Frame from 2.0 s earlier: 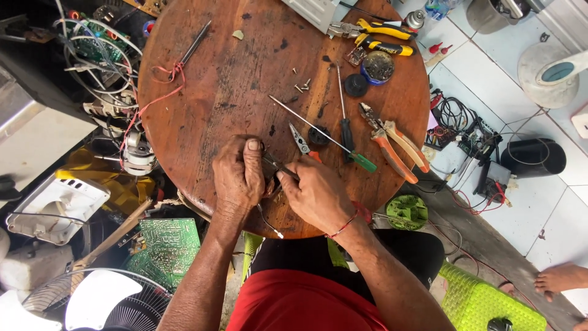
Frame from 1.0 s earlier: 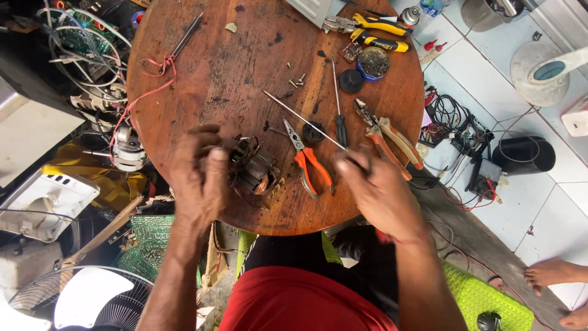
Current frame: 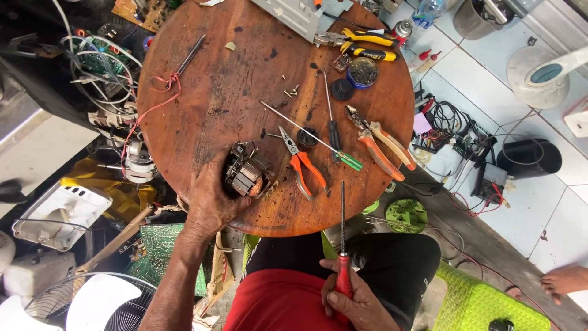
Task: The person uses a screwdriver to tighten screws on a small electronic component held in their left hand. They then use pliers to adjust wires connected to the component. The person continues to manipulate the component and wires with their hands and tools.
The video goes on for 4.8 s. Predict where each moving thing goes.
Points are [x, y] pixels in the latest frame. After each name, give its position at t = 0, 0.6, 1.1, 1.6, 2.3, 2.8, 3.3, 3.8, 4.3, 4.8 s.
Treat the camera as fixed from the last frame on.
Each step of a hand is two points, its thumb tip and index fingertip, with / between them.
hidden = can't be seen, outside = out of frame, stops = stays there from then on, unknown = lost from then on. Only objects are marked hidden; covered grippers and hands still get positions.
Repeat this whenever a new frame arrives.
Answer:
small electric motor with wires: [246, 172] [252, 172] [266, 178] [269, 171] [260, 165] [245, 173] stops
red-handled screwdriver: [344, 255] [340, 253] [323, 249] [323, 242] [318, 233] [306, 237] [302, 241] [300, 240] [299, 239] [304, 225]
left hand: [255, 201]/[225, 147] [240, 195]/[228, 179] [302, 182]/[260, 164] [270, 213]/[252, 138] [265, 140]/[263, 145] [253, 150]/[252, 155] [250, 152]/[251, 161] [255, 157]/[254, 160] [251, 159]/[252, 159] [246, 157]/[245, 164]
right hand: [329, 292]/[321, 262] [331, 288]/[319, 263] [323, 280]/[319, 263] [328, 270]/[326, 246] [326, 270]/[332, 238] [324, 273]/[320, 241] [320, 274]/[315, 245] [321, 271]/[314, 245] [313, 263]/[303, 243] [316, 250]/[315, 224]

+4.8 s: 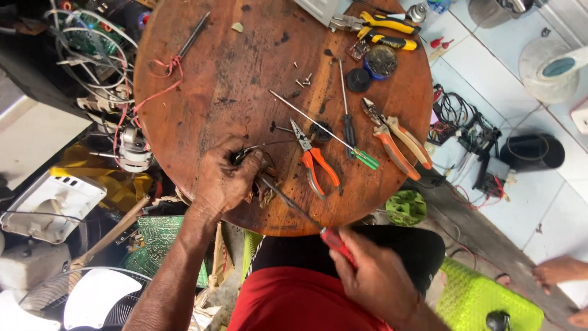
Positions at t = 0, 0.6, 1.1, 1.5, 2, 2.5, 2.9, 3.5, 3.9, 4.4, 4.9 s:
small electric motor with wires: [255, 174] [259, 171] [265, 171] [269, 165] [273, 163] [277, 156] [275, 171] [271, 169] [275, 159] stops
red-handled screwdriver: [319, 227] [322, 231] [333, 221] [329, 230] [334, 230] [340, 228] [347, 204] [343, 206] [339, 220] stops
left hand: [258, 153]/[255, 161] [273, 147]/[273, 132] [280, 145]/[283, 136] [274, 142]/[279, 155] [268, 151]/[271, 154] [270, 148]/[270, 149] [277, 158]/[278, 159] [275, 149]/[273, 160] [268, 153]/[261, 142] [263, 154]/[265, 148] [267, 155]/[268, 149]
right hand: [332, 254]/[330, 227] [353, 271]/[336, 236] [365, 242]/[345, 225] [359, 247]/[340, 231] [360, 243]/[341, 236] [365, 244]/[351, 220] [367, 227]/[362, 196] [360, 233]/[359, 204] [369, 243]/[353, 230] [368, 240]/[342, 235] [393, 238]/[361, 218]

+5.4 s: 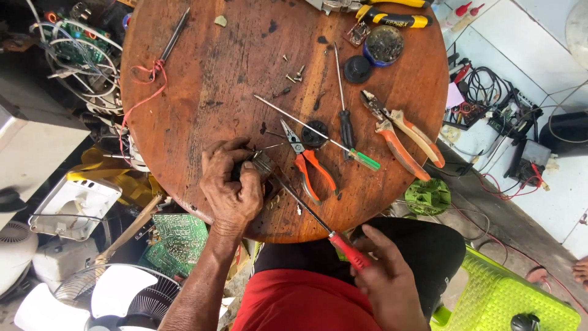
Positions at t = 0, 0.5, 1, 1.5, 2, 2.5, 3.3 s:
right hand: [361, 262]/[365, 230] [360, 269]/[370, 243] [402, 248]/[362, 247] [370, 264]/[365, 246] [384, 259]/[363, 240] [377, 263]/[373, 244] [386, 254]/[355, 251]

